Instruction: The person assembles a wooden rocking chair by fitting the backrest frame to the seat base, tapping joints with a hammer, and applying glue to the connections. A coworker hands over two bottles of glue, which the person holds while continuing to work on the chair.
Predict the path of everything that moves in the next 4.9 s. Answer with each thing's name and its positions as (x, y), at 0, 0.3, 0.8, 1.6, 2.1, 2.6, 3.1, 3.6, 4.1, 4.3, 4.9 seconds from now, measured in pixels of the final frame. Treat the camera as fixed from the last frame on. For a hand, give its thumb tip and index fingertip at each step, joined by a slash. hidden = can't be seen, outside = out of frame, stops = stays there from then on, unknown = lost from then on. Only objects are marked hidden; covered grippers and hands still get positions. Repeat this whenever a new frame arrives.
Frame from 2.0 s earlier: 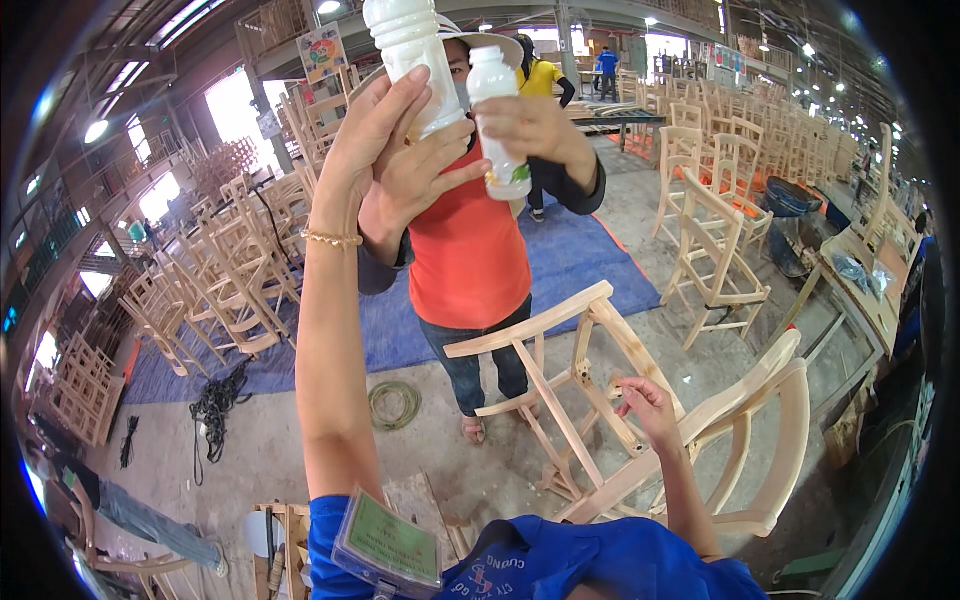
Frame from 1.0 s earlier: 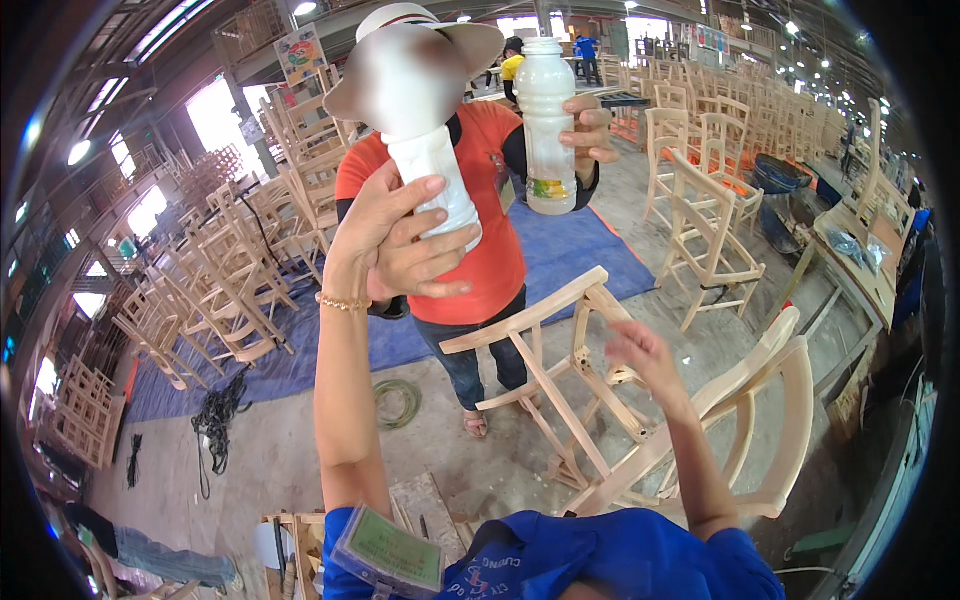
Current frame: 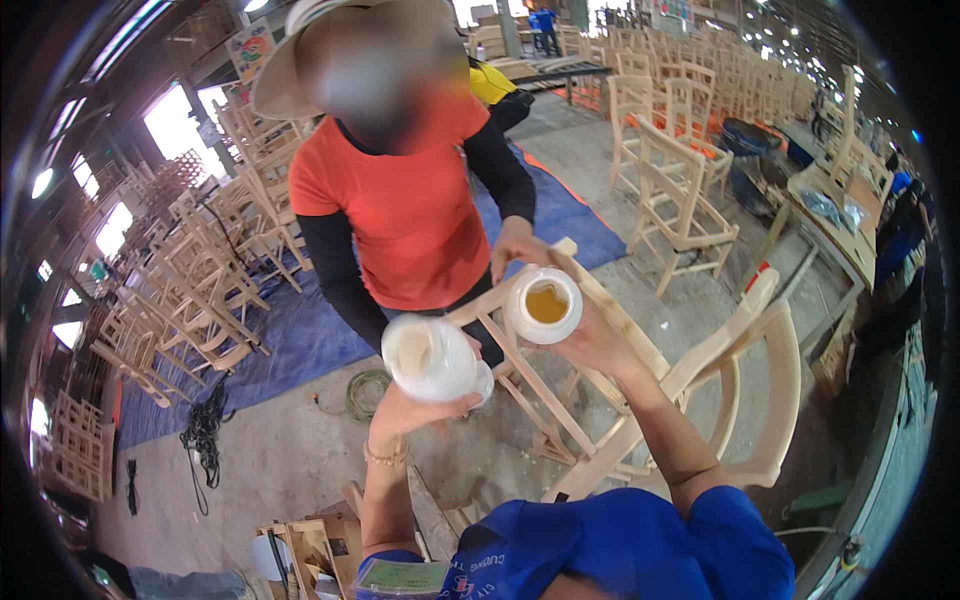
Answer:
plain white plastic glue bottle: (437, 361) (486, 410) (482, 417) (477, 416) (474, 417) (474, 415) (476, 420) (482, 420) stops
plastic glue bottle with yellow-green label: (543, 306) (572, 339) (570, 356) (568, 366) (567, 374) (560, 379) (570, 391) (580, 389) (585, 391) (583, 391) (575, 390)
left hand: (475, 399)/(471, 343) (504, 420)/(496, 367) (505, 417)/(496, 370) (503, 421)/(492, 370) (502, 424)/(489, 373) (501, 426)/(489, 377) (504, 430)/(491, 380) (509, 431)/(498, 383) stops
right hand: (527, 343)/(528, 275) (541, 360)/(546, 297) (540, 368)/(549, 304) (543, 376)/(551, 311) (545, 379)/(548, 314) (541, 379)/(544, 318) (544, 382)/(547, 322) (552, 381)/(555, 322) stops

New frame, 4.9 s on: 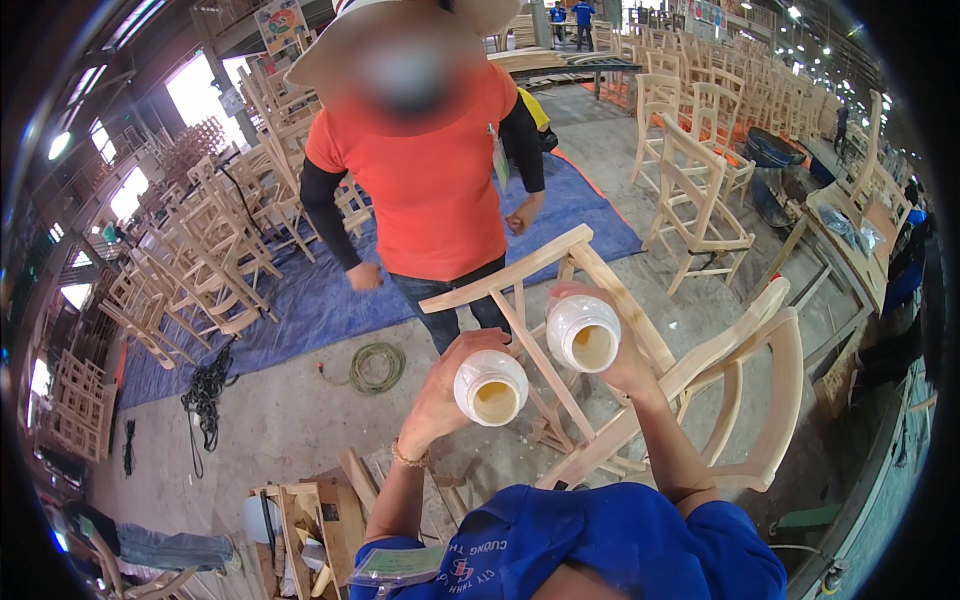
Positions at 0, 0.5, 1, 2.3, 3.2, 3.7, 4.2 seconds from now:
plain white plastic glue bottle: (490, 387) (486, 382) (476, 386) (452, 395) (445, 396) (440, 392) (435, 388)
plastic glue bottle with yellow-green label: (582, 331) (576, 324) (574, 324) (558, 326) (544, 329) (541, 325) (538, 324)
right hand: (558, 350)/(564, 295) (553, 346)/(562, 296) (542, 358)/(557, 304) (541, 360)/(556, 302) (538, 364)/(547, 306) stops

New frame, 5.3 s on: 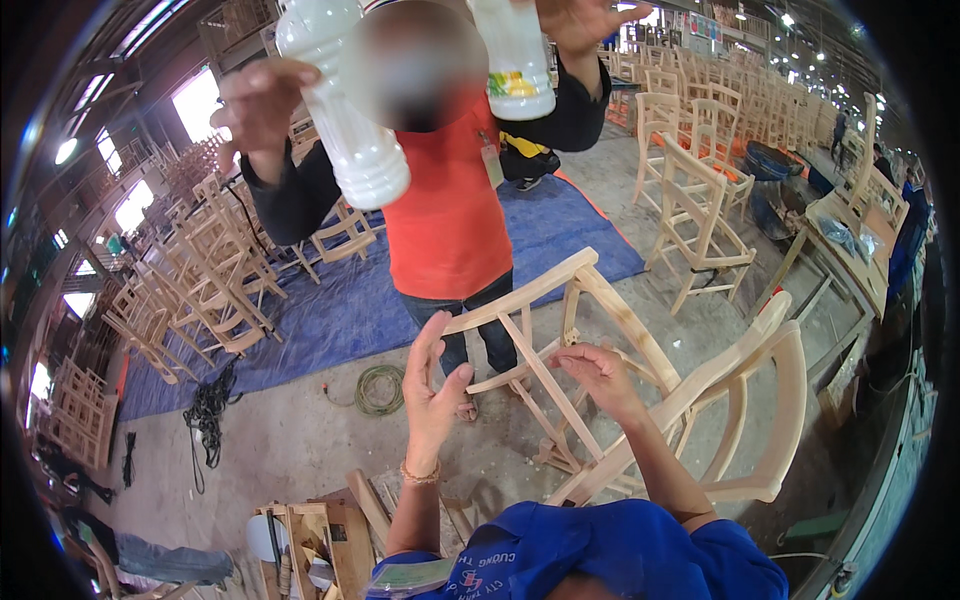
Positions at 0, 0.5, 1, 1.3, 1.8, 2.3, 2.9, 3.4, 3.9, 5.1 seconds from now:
plain white plastic glue bottle: (342, 93) (342, 93) (342, 93) (342, 93) (342, 93) (376, 175) (475, 401) (498, 405) (523, 406) (508, 402)
plastic glue bottle with yellow-green label: (509, 30) (509, 30) (509, 30) (509, 30) (509, 30) (539, 142) (577, 396) (596, 390) (604, 358) (624, 339)
left hand: (471, 368)/(442, 319) (449, 362)/(454, 362) (434, 362)/(440, 380) (410, 358)/(426, 371) (315, 258)/(310, 218) (411, 262)/(404, 217) (506, 390)/(496, 349) (522, 376)/(517, 340) (532, 386)/(528, 343) (534, 411)/(531, 374)
right hand: (563, 364)/(554, 356) (569, 363)/(560, 360) (572, 348)/(569, 357) (591, 311)/(580, 316) (584, 190)/(592, 131) (544, 261)/(540, 193) (551, 391)/(573, 329) (557, 391)/(585, 327) (563, 385)/(592, 318) (576, 376)/(606, 320)

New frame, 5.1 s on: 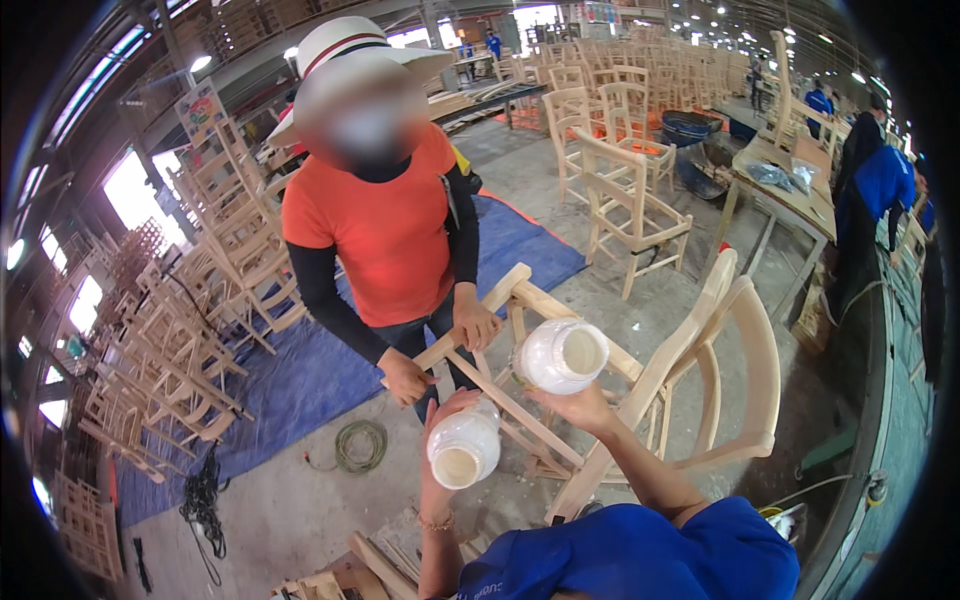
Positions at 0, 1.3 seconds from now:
plain white plastic glue bottle: (465, 441) (503, 451)
left hand: (494, 443)/(481, 408) (524, 468)/(504, 417)

